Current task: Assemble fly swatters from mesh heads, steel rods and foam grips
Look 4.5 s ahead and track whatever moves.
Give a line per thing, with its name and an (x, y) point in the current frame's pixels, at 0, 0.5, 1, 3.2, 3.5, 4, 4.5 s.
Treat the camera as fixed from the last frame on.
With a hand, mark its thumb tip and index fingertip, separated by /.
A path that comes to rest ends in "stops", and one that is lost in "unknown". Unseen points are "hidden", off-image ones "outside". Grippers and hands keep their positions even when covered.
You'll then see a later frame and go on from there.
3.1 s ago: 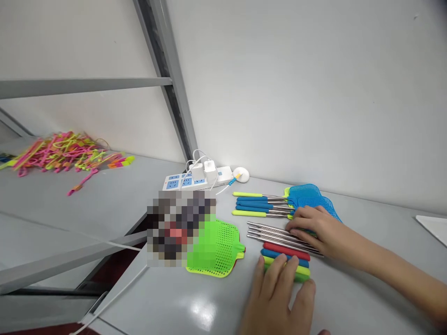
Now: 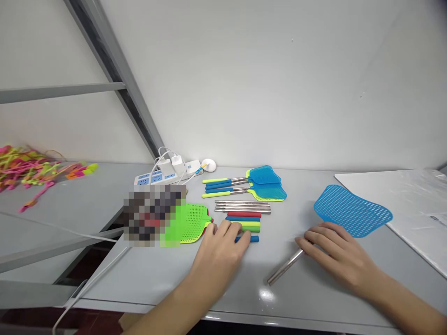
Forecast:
blue mesh swatter head: (353, 210) (340, 215) (351, 227) (199, 301) (186, 229) (191, 226) (189, 225)
steel rod: (297, 256) (290, 261) (283, 272) (128, 327) (111, 321) (109, 329) (122, 255)
left hand: (235, 242)/(246, 236) (240, 237)/(247, 237) (275, 282)/(273, 266) (161, 266)/(163, 273) (98, 257)/(109, 276) (88, 265)/(97, 302) (59, 225)/(76, 248)
right hand: (317, 249)/(298, 242) (305, 255)/(292, 250) (307, 267)/(285, 254) outside/(166, 264) (172, 259)/(174, 217) (177, 256)/(190, 214) (182, 266)/(192, 232)

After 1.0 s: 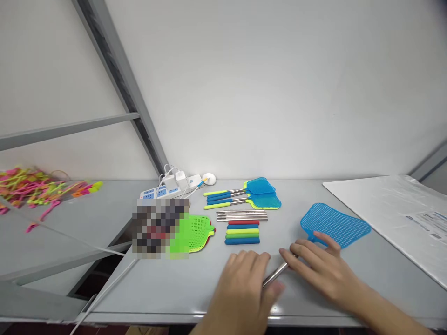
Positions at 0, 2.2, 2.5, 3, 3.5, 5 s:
blue mesh swatter head: (335, 225) (210, 295) (193, 237) (197, 235) (195, 233) (192, 234)
steel rod: (281, 270) (150, 320) (132, 319) (133, 323) (146, 255) (240, 210)
left hand: (274, 277)/(272, 264) (175, 265)/(176, 273) (117, 263)/(128, 280) (110, 270)/(119, 302) (95, 231)/(110, 249) unknown
right hand: (301, 262)/(282, 254) outside/(181, 262) (182, 264)/(182, 226) (185, 262)/(194, 223) (191, 270)/(197, 240) (246, 207)/(249, 209)

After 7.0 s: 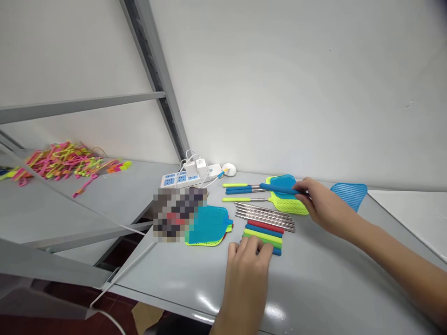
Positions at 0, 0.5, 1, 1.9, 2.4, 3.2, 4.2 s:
blue mesh swatter head: (349, 196) (396, 248) (406, 286) (402, 268) (399, 257) outside outside
steel rod: hidden (332, 230) (314, 275) (302, 282) (294, 287) (342, 239) (328, 265)
blue foam grip: (278, 189) (298, 220) (277, 266) hidden hidden (272, 272) (268, 255)
left hand: (260, 251)/(272, 253) (265, 258)/(272, 265) (269, 279)/(263, 251) (273, 260)/(278, 266) unknown
right hand: (296, 194)/(293, 194) (318, 231)/(315, 224) (302, 275)/(299, 274) unknown

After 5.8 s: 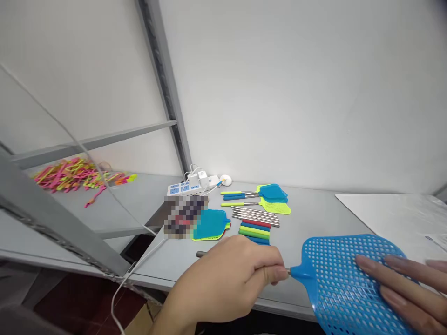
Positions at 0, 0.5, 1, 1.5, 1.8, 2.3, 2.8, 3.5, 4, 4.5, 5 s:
blue mesh swatter head: hidden hidden (219, 235) (218, 225) (209, 225) (209, 227) (210, 224) stops
steel rod: (242, 262) (199, 257) (204, 263) (207, 268) (187, 269) (180, 266) (236, 264) (257, 206) hidden hidden hidden
left hand: (282, 272)/(283, 300) (204, 256)/(215, 257) unknown

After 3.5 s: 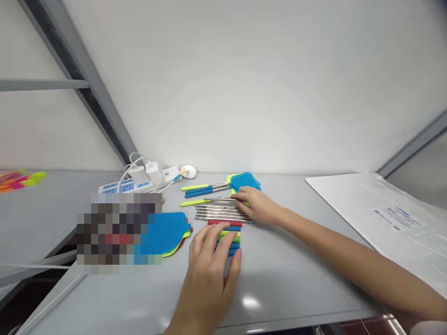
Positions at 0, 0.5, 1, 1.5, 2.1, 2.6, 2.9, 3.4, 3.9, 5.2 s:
yellow-green mesh swatter head: hidden hidden hidden hidden (279, 188) (336, 225) (345, 247) (344, 267) (368, 308) (365, 212)
steel rod: (219, 198) (219, 198) (219, 198) (220, 197) (241, 199) (276, 229) (274, 254) (270, 309) hidden (294, 219)
yellow-green foam grip: (194, 203) (194, 203) (194, 203) (200, 201) (219, 202) (251, 229) (278, 262) (255, 315) (257, 266) hidden
left hand: (235, 254)/(239, 235) (240, 260)/(237, 241) (237, 253)/(237, 244) (233, 250)/(237, 247) (243, 265)/(238, 246) (252, 255)/(247, 225) (267, 263)/(260, 268) (251, 325)/outside (246, 270)/(240, 269) unknown
right hand: (237, 202)/(230, 201) (221, 208)/(217, 209) (214, 197)/(215, 201) (219, 195)/(224, 200) (242, 198)/(244, 203) (280, 239)/(278, 241) (288, 268)/(294, 278) (291, 310)/(287, 326) (260, 271)/(271, 297) (321, 220)/(312, 228)

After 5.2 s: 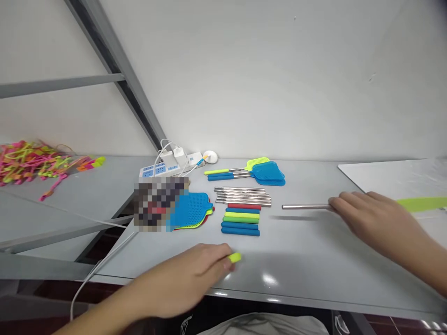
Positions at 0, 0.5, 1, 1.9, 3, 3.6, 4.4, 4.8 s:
yellow-green mesh swatter head: (420, 204) (376, 216) (377, 210) (379, 229) (302, 272) (289, 258) (329, 286) (320, 255)
steel rod: (320, 207) (307, 237) (312, 244) (257, 260) (181, 268) (182, 236) (196, 293) (231, 325)
right hand: (354, 209)/(342, 217) (328, 234)/(310, 226) (335, 235)/(315, 230) (368, 245)/(398, 150) (310, 267)/(308, 242) (320, 274)/(304, 278) (345, 292)/(347, 293) (334, 281)/(303, 251)

